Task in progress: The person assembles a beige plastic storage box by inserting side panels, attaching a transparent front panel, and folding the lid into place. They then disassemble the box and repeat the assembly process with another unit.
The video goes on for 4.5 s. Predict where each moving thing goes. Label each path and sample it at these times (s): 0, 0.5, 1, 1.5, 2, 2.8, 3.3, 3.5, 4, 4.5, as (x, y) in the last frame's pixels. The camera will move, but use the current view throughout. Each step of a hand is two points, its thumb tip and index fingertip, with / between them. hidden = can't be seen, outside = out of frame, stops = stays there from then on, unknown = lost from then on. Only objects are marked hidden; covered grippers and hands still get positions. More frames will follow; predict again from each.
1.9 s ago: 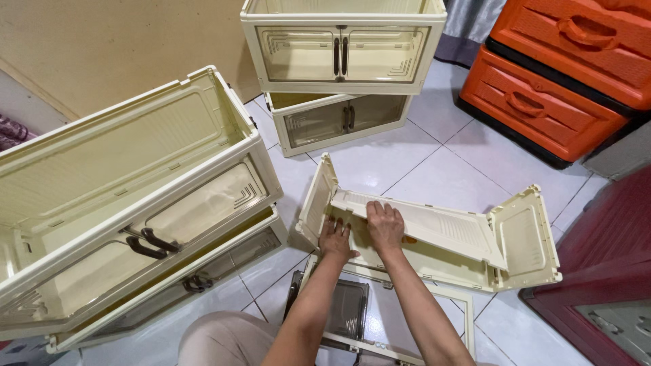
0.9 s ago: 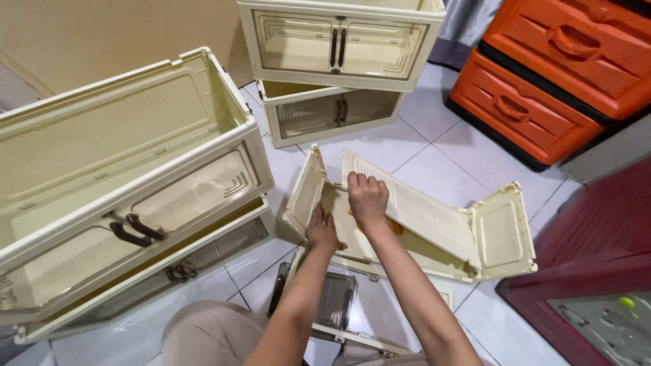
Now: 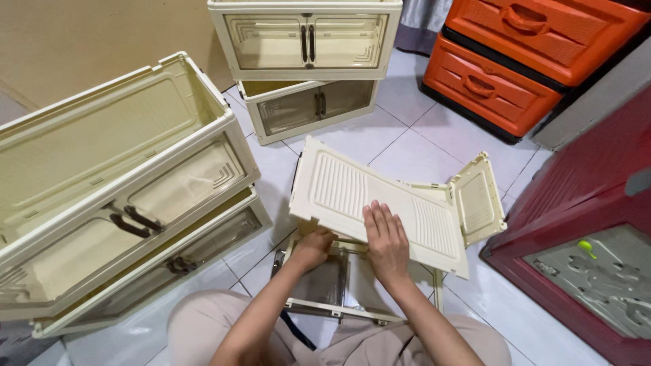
long ribbed beige panel: (378, 208) (378, 286) (363, 279) (360, 281) (384, 281) stops
beige side panel with handle: (298, 178) (298, 178) (298, 178) (298, 178) (318, 193) (339, 197) (339, 194) (336, 187) (348, 236) (329, 269)
beige front frame: (361, 280) (278, 286) (330, 318) hidden hidden hidden hidden hidden hidden hidden
left hand: (332, 244)/(332, 234) (282, 239)/(288, 251) (288, 253)/(290, 248) (296, 235)/(283, 222) (298, 236)/(307, 218) (307, 228)/(304, 214) (306, 229)/(304, 210) (305, 231)/(307, 211) (289, 211)/(302, 219) (299, 268)/(294, 252)
right hand: (381, 231)/(369, 207) (368, 308)/(355, 287) (345, 304)/(337, 281) (324, 319)/(334, 283) (304, 223)/(311, 218) (326, 215)/(324, 213) (338, 210)/(328, 209) (328, 203)/(320, 203) (362, 256)/(360, 248) (352, 278)/(360, 269)

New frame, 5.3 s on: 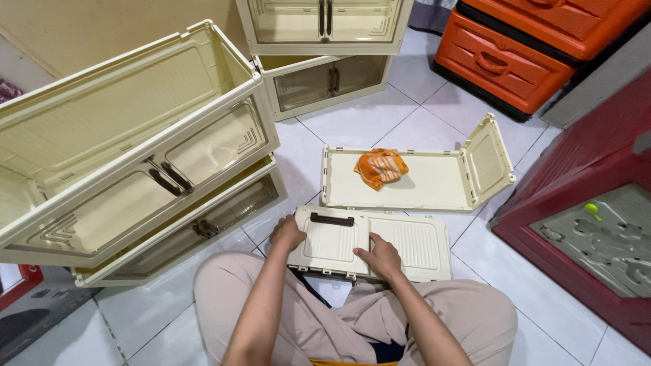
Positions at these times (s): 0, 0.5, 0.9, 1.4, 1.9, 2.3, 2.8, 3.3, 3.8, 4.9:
beige side panel with handle: (486, 161) (486, 161) (486, 161) (462, 149) (425, 157) (410, 165) (404, 169) (406, 161) (412, 176) (406, 238)
beige box base tray: (402, 182) (402, 182) (402, 182) (402, 182) (402, 182) (402, 182) (377, 156) (368, 161) (362, 163) (362, 163)
left hand: (303, 235)/(291, 222) (314, 219)/(297, 205) (382, 197)/(373, 176) (454, 197)/(429, 176) (434, 187)/(427, 195) (422, 187)/(420, 190) (415, 186)/(414, 189) (420, 176)/(423, 181) (427, 205)/(428, 205) (326, 217)/(315, 209)
right hand: (354, 252)/(371, 235) (395, 225)/(409, 215) (486, 190)/(520, 185) (460, 185)/(471, 172) (437, 198)/(441, 182) (432, 199)/(430, 193) (428, 200)/(428, 192) (428, 200)/(425, 191) (442, 189)/(446, 184) (429, 243)/(431, 226)

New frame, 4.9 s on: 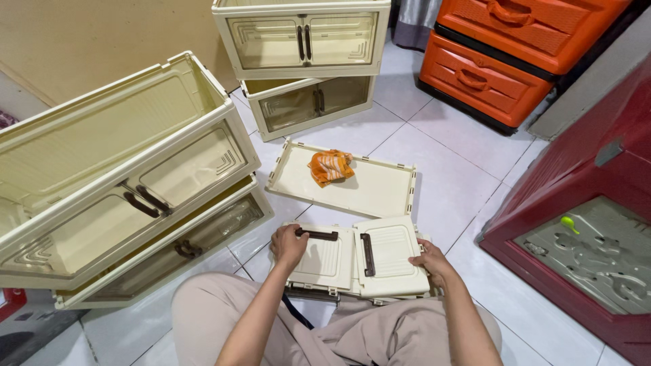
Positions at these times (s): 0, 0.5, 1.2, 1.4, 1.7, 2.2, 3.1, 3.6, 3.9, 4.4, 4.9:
long ribbed beige panel: (355, 262) (355, 262) (355, 262) (355, 262) (355, 262) (355, 262) (355, 262) (355, 262) (420, 266) (422, 266) (422, 258)
beige side panel with handle: (317, 256) (309, 257) (315, 257) (315, 258) (314, 258) (314, 258) (314, 258) (314, 255) (314, 254) (312, 252) (307, 244)
orange striped cloth: (331, 167) (331, 167) (331, 167) (331, 167) (331, 167) (330, 167) (469, 215) (470, 269) stops
left hand: (307, 236)/(297, 228) (300, 246)/(269, 228) (304, 245)/(275, 224) (303, 241)/(275, 221) (300, 229)/(286, 210) (300, 218)/(290, 205) (302, 219)/(292, 204) (302, 246)/(277, 239) (301, 249)/(277, 243) (299, 249)/(293, 245) (292, 237)/(290, 227)
right hand: (411, 261)/(414, 244) (407, 268)/(403, 253) (404, 268)/(419, 255) (382, 228)/(393, 217) (340, 183)/(342, 173) (341, 166)/(341, 160) (535, 197)/(528, 191) (440, 241)/(451, 233) (410, 243)/(437, 246) (411, 248)/(423, 255) (413, 242)/(421, 240)

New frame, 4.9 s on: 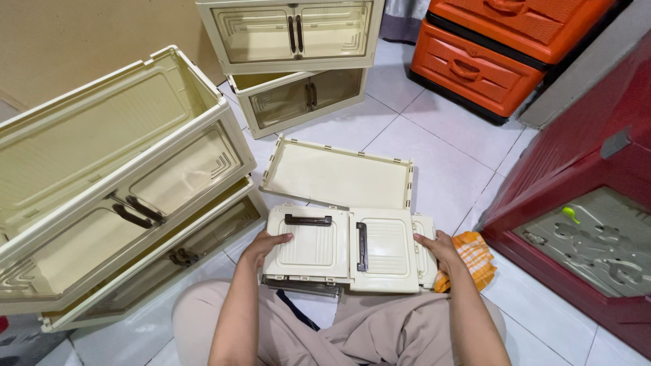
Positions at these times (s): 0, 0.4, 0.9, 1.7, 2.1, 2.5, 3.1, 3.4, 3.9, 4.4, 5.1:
long ribbed beige panel: (424, 252) (429, 243) (433, 191) (406, 167) (403, 167) (405, 159) (424, 169) (429, 181) (428, 179) (430, 181) (443, 174)
beige side panel with handle: (307, 244) (305, 236) (318, 180) (310, 161) (308, 160) (311, 160) (328, 180) (328, 181) (329, 179) (328, 180) (340, 173)
beige side panel with handle: (384, 249) (384, 239) (393, 190) (371, 170) (369, 169) (371, 168) (392, 181) (396, 181) (394, 179) (396, 180) (405, 176)
beige box base tray: (340, 176) (340, 176) (340, 176) (340, 176) (347, 198) (347, 195) (370, 213) (367, 217) (387, 214) (394, 216) (380, 209)
beige front frame: (310, 285) (308, 276) (318, 217) hidden hidden hidden hidden hidden hidden hidden hidden
smoky transparent door panel: (303, 289) (303, 281) (313, 221) (307, 194) (304, 194) (306, 192) (332, 213) (327, 215) (325, 210) (325, 211) (345, 204)
left hand: (292, 238)/(289, 227) (288, 229)/(286, 225) (298, 162)/(290, 162) (297, 147)/(281, 149) (275, 155)/(263, 166) (270, 159)/(275, 169) (315, 218)/(291, 188) (312, 228)/(288, 193) (308, 215)/(293, 199) (309, 214)/(291, 197) (323, 193)/(297, 188)
right hand: (415, 236)/(422, 234) (426, 233)/(425, 224) (425, 205)/(435, 194) (401, 184)/(405, 178) (393, 181)/(420, 168) (384, 213)/(390, 170) (407, 230)/(416, 185) (356, 226)/(361, 182) (346, 219)/(347, 194) (347, 222)/(352, 190) (413, 222)/(420, 190)

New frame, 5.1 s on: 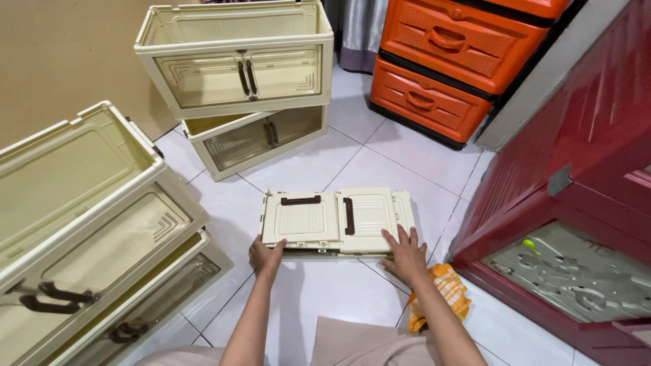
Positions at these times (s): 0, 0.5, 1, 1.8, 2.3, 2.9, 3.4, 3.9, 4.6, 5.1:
long ribbed beige panel: (403, 216) (439, 216) (447, 207) (467, 178) (473, 182) stops
beige side panel with handle: (301, 219) (341, 188) (353, 169) (385, 135) (371, 124) (373, 130) (385, 135) stops
beige side panel with handle: (367, 218) (402, 203) (413, 190) (438, 160) (445, 165) stops
beige box base tray: (344, 255) (366, 231) (367, 206) (394, 170) (411, 184) (411, 184) (411, 184) (411, 184) hidden hidden
beige storage box with doors: (241, 57) (241, 57) (241, 57) (241, 57) (241, 57) (241, 57) (231, 57) (258, 60) (339, 191) (341, 210)
transparent door with handle: (202, 80) (202, 80) (202, 80) (202, 80) (202, 80) (202, 80) (202, 80) (218, 83) (281, 209) (303, 246)
smoky transparent door panel: (308, 252) (333, 217) (340, 193) hidden hidden hidden hidden hidden hidden hidden
left hand: (285, 241)/(257, 237) (315, 203)/(288, 194) (321, 191)/(302, 171) (308, 169)/(296, 146) (263, 115)/(238, 85) (244, 84)/(228, 47) (242, 68)/(237, 50) (265, 48)/(273, 35) (341, 192)/(344, 184) (309, 236)/(300, 228)
right hand: (380, 265)/(384, 230) (387, 243)/(401, 212) (377, 217)/(370, 195) (405, 178)/(398, 159) (368, 145)/(376, 130) (349, 140)/(360, 123) (392, 161)/(387, 147) (353, 121)/(373, 86) (377, 190)/(376, 190) (368, 239)/(375, 231)

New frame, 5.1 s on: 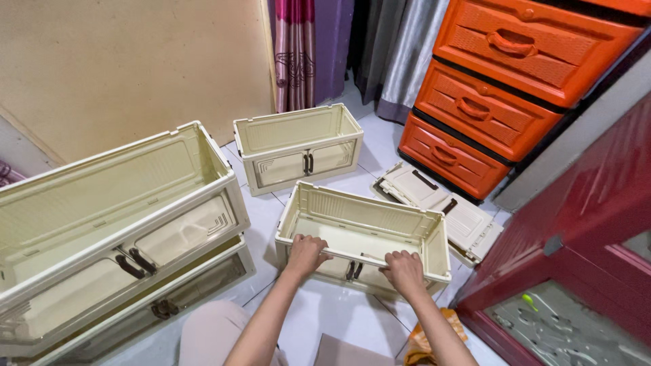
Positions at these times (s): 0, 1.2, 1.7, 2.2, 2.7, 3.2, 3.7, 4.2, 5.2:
transparent door with handle: (325, 266) (325, 265) (328, 269) (323, 274) (319, 276) (314, 276) (305, 276) (311, 283) (325, 308)
left hand: (332, 258)/(325, 251) (335, 257)/(326, 253) (337, 261)/(334, 252) (343, 267)/(335, 258) (357, 271)/(349, 263) (302, 258)/(296, 244) (295, 256)/(295, 248) (306, 248)/(296, 242) (354, 260)/(344, 247)
right hand: (382, 271)/(389, 265) (365, 269)/(365, 250) (351, 268)/(357, 276) (351, 274)/(361, 280) (349, 279)/(355, 277) (338, 281)/(343, 271) (308, 268)/(296, 255) (316, 273)/(311, 262) (362, 274)/(363, 272)

